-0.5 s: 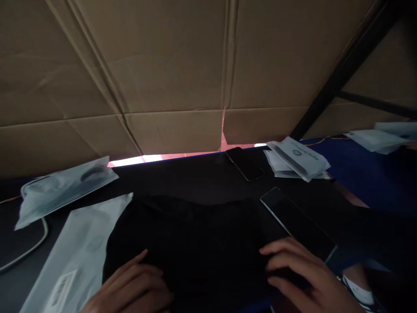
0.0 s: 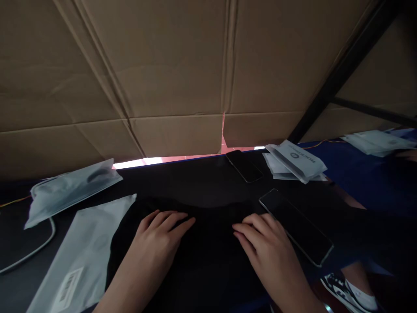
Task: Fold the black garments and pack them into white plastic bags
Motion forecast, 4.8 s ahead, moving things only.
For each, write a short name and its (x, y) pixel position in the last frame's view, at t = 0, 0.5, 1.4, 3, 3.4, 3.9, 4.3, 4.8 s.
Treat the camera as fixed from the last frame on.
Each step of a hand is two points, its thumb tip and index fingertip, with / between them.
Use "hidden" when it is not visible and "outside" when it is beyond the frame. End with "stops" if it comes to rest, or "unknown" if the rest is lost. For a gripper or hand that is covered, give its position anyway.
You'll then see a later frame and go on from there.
black garment: (199, 243) (192, 238) (204, 238) (204, 235) (204, 235) (194, 239) stops
translucent white zip bag: (81, 256) (81, 256) (81, 256) (156, 245) (163, 242) (149, 236) (145, 226) (153, 232)
left hand: (177, 229)/(194, 218) (127, 227)/(117, 232) (171, 231)/(163, 230) unknown
right hand: (241, 232)/(232, 229) (251, 231)/(245, 221) (255, 227)/(248, 219) (187, 265)/(171, 258) (185, 268)/(170, 259) (187, 278)/(172, 274) (206, 246)/(192, 241) (175, 268)/(171, 261)

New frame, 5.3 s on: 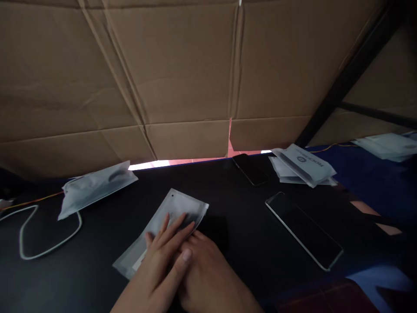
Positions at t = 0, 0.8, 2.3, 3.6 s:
black garment: (192, 243) (181, 243) (183, 263) (188, 268)
translucent white zip bag: (163, 239) (171, 241) (176, 259) (183, 263)
left hand: (181, 254)/(193, 227) (181, 267)/(189, 228) (210, 211)/(212, 219) (206, 206)/(208, 217)
right hand: (161, 270)/(147, 240) (163, 268)/(155, 260) (213, 264)/(201, 264) (209, 242)/(212, 248)

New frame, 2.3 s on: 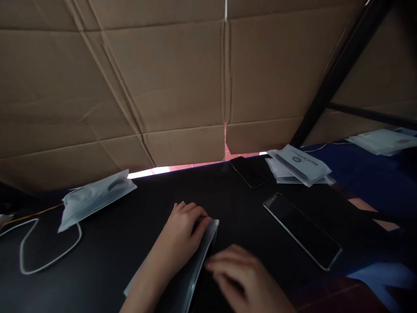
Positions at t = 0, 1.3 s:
right hand: (212, 268)/(200, 269) (208, 246)/(210, 251)

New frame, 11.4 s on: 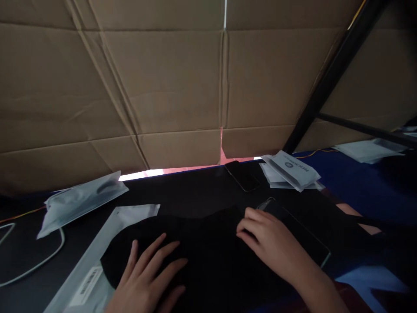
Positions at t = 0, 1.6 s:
black garment: (192, 256) (191, 241)
left hand: (177, 283)/(187, 261) (160, 264)/(166, 249)
right hand: (242, 228)/(238, 234) (253, 238)/(252, 237)

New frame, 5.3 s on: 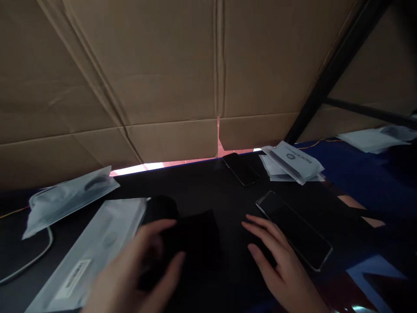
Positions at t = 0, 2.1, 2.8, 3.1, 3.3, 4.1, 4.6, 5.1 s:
black garment: (181, 243) (194, 241) (181, 256) (175, 263) (169, 263) (166, 273) (162, 272) (179, 273)
translucent white zip bag: (91, 252) (140, 262) (138, 256) (134, 264) (135, 265) (151, 275) (154, 272) (177, 273)
left hand: (189, 259)/(185, 232) (122, 260)/(137, 234) (149, 249)/(159, 238) (156, 244)/(163, 238) (136, 268)/(150, 236) (163, 283)/(172, 243) (152, 278)/(164, 240) (184, 269)/(183, 231)
right hand: (251, 244)/(242, 225) (175, 301)/(158, 293) (161, 291)/(155, 272) outside outside/(152, 307) outside outside (182, 282)/(168, 268)

